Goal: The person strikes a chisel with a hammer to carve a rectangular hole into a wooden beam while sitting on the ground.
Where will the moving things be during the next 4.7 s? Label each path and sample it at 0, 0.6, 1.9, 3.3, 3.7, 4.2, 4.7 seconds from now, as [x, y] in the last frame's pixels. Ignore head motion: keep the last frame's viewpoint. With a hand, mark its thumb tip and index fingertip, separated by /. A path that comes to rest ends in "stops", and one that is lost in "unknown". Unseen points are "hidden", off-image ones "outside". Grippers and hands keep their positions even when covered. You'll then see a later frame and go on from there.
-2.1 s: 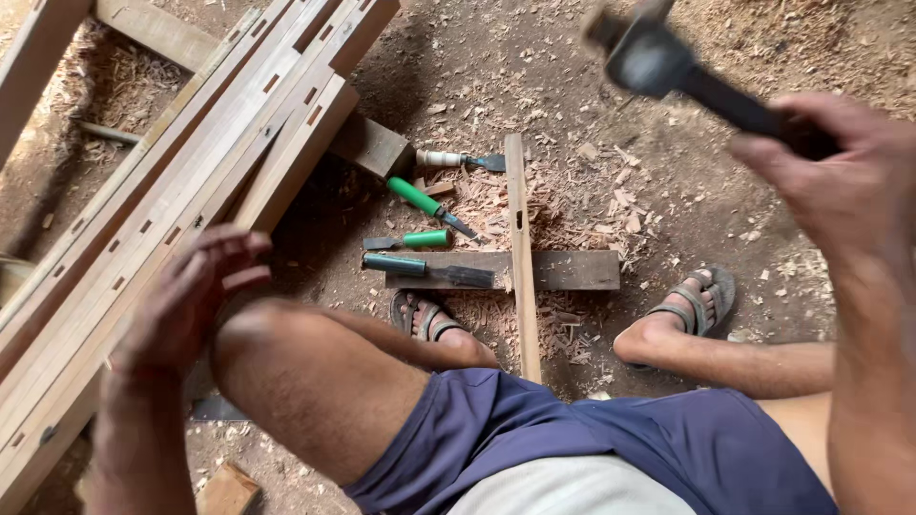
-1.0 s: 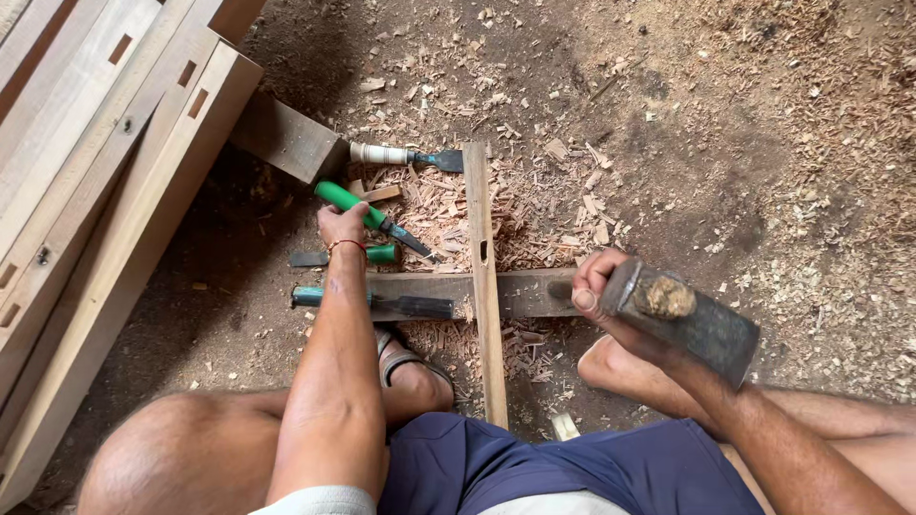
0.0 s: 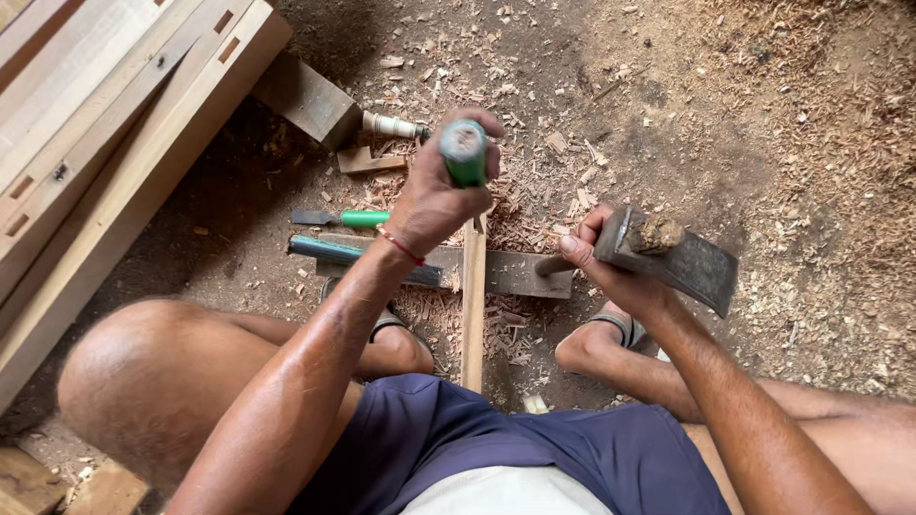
adze-style hammer with dark wooden handle: [658, 255] [658, 256] [665, 250] [645, 121] [582, 193] [580, 202] [570, 200]
narrow chisel with long green handle: [464, 157] [474, 171] [499, 187] [517, 214] [509, 222] stops
left hand: [489, 194]/[495, 142] [492, 207]/[497, 163] [500, 219]/[512, 183] [511, 243]/[528, 216] [524, 250]/[530, 225] [531, 250]/[530, 222] [526, 250]/[529, 217]
right hand: [561, 243]/[583, 250] [560, 248]/[580, 251] [573, 246]/[589, 247] [591, 196]/[603, 186] [589, 222]/[605, 211] [589, 218]/[604, 215] [575, 214]/[582, 205]

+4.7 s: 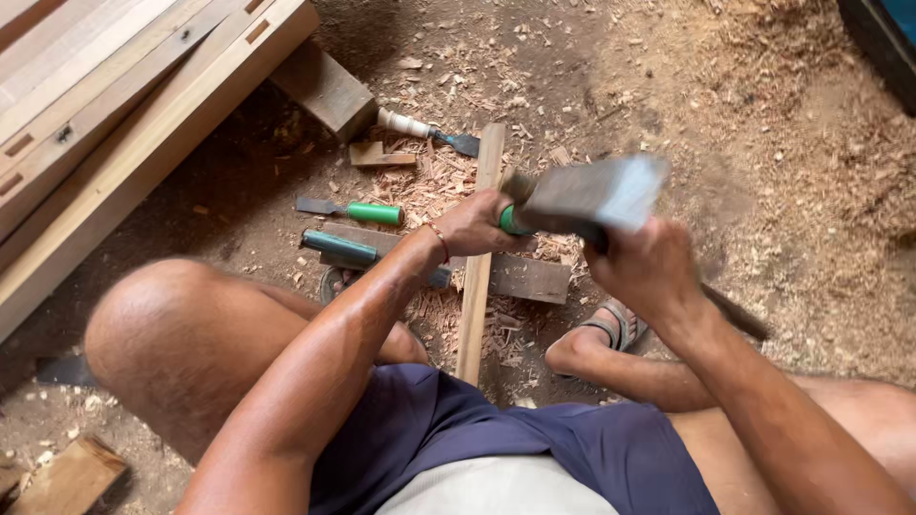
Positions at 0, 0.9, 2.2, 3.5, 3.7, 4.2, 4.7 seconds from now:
adze-style hammer with dark wooden handle: [590, 200] [651, 297] [652, 286] [655, 287] [670, 269] [668, 150] [658, 156]
narrow chisel with long green handle: [511, 219] [516, 186] [523, 165] [518, 158] [519, 167] [518, 180] [516, 190]
left hand: [536, 246]/[540, 215] [556, 208]/[534, 194] [539, 189]/[545, 165] [532, 184]/[540, 159] [531, 194]/[539, 170] [532, 209]/[536, 184] [531, 225]/[538, 198]
right hand: [593, 213]/[600, 206] [555, 263]/[571, 265] [558, 259]/[567, 267] [561, 260]/[568, 266] [558, 240]/[570, 243] [622, 200]/[631, 198] [611, 198]/[622, 187]

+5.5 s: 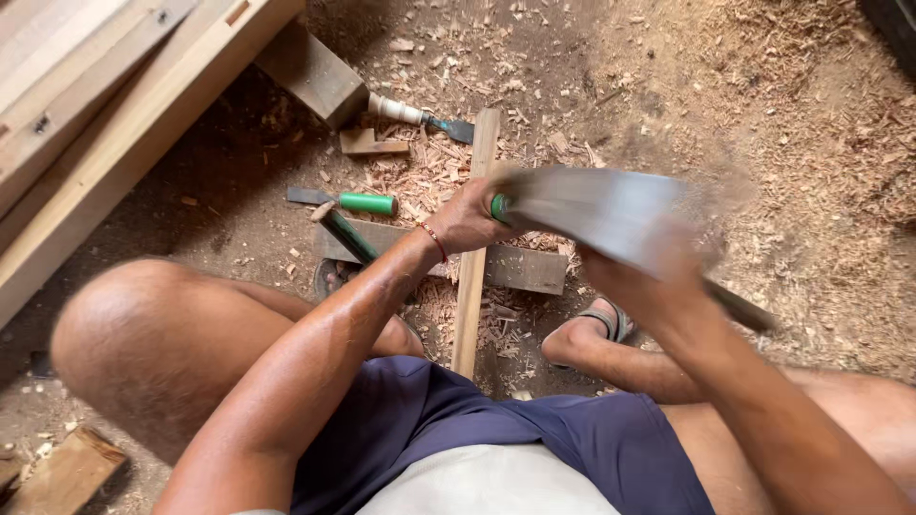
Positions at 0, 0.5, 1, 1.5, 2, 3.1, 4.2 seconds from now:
adze-style hammer with dark wooden handle: [598, 215] [658, 283] [627, 280] [636, 286] [635, 290] [652, 237] [607, 183]
narrow chisel with long green handle: [499, 207] [521, 153] [518, 161] [524, 164] [545, 183] [518, 202] [514, 209]
left hand: [530, 233]/[531, 207] [562, 182]/[542, 161] [556, 181]/[537, 161] [558, 189]/[544, 165] [569, 213]/[563, 189] [545, 231]/[552, 183] [529, 234]/[533, 214]
right hand: [592, 218]/[601, 210] [549, 265]/[567, 260] [532, 277]/[549, 277] [538, 275]/[550, 280] [536, 278]/[547, 282] [602, 261]/[592, 244] [592, 227]/[603, 219]

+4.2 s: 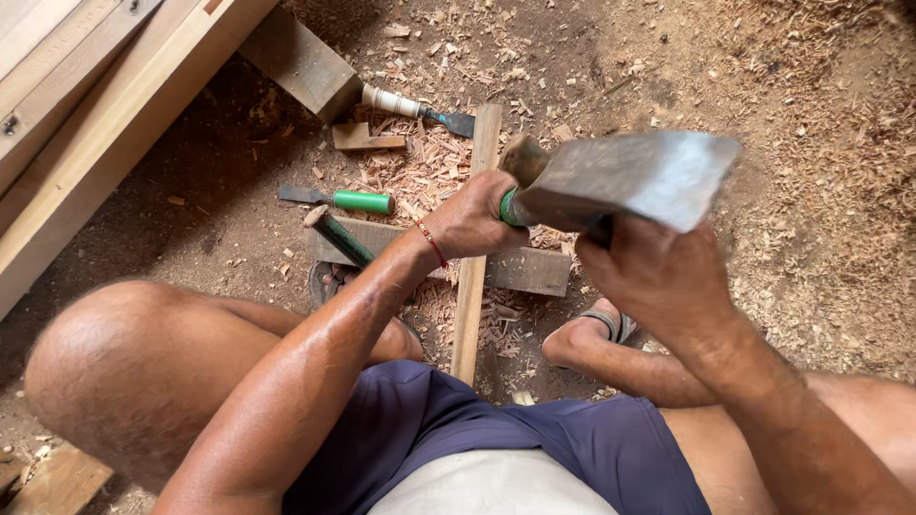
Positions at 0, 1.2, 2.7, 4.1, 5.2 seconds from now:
adze-style hammer with dark wooden handle: [615, 183] [752, 171] [692, 274] [686, 279] [689, 281]
narrow chisel with long green handle: [512, 207] [522, 205] [512, 184] [557, 177] [565, 187]
left hand: [529, 235]/[533, 213] [514, 240]/[527, 216] [521, 218]/[529, 188] [560, 210]/[573, 168] [565, 219]/[574, 182]
right hand: [598, 232]/[609, 223] [670, 208]/[671, 203] [580, 257]/[590, 252] [577, 253]/[592, 259] [580, 255]/[592, 262]

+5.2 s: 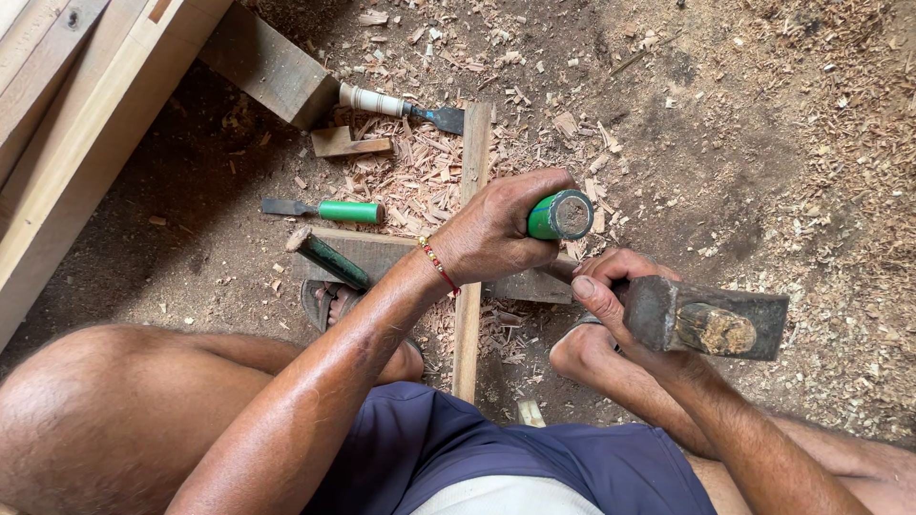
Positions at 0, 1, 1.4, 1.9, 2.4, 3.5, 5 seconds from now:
adze-style hammer with dark wooden handle: [697, 318] [697, 319] [698, 315] [718, 224] [723, 218] [656, 305] [424, 160]
narrow chisel with long green handle: [557, 216] [560, 219] [567, 224] [560, 227] [529, 226] [421, 167] [440, 200]
left hand: [559, 250]/[567, 211] [564, 252]/[570, 212] [566, 263]/[572, 216] [554, 255]/[588, 204] [527, 259]/[557, 222] [464, 181]/[447, 158] [448, 218]/[436, 190]
right hand: [576, 286]/[590, 292] [574, 290]/[589, 291] [577, 283]/[589, 285] [639, 241]/[659, 223] [640, 231]/[651, 224] [549, 296]/[561, 291] [486, 165]/[481, 143]

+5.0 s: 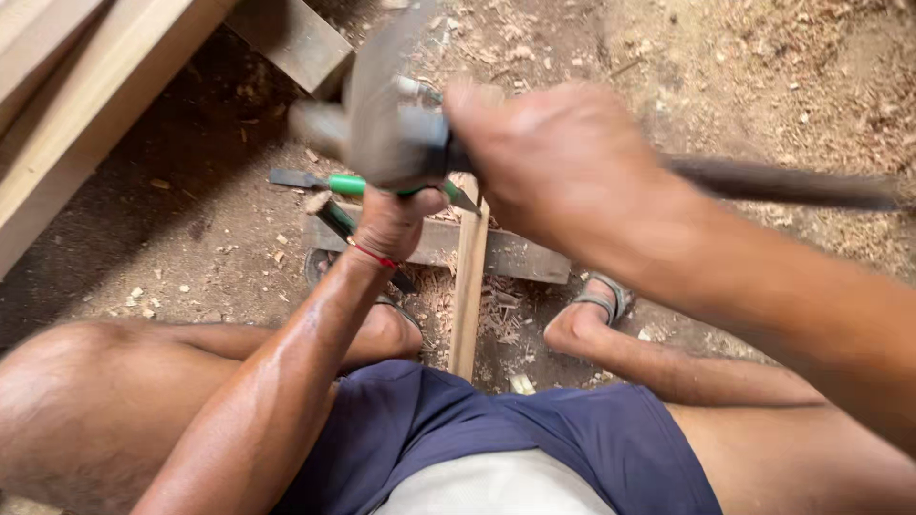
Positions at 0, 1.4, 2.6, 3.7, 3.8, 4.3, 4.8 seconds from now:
adze-style hammer with dark wooden handle: [422, 140] [582, 166] [669, 276] [679, 290] [678, 295] stops
narrow chisel with long green handle: [437, 186] [495, 195] [489, 154] [518, 278] stops
left hand: [444, 205]/[432, 175] [518, 206]/[517, 198] [531, 175]/[513, 129] [539, 307]/[545, 275] stops
right hand: [484, 147]/[480, 125] [591, 196]/[600, 207] [573, 261]/[585, 263] [571, 257]/[584, 258] [568, 264]/[581, 262] [562, 268]/[579, 264] [563, 271]/[579, 264]

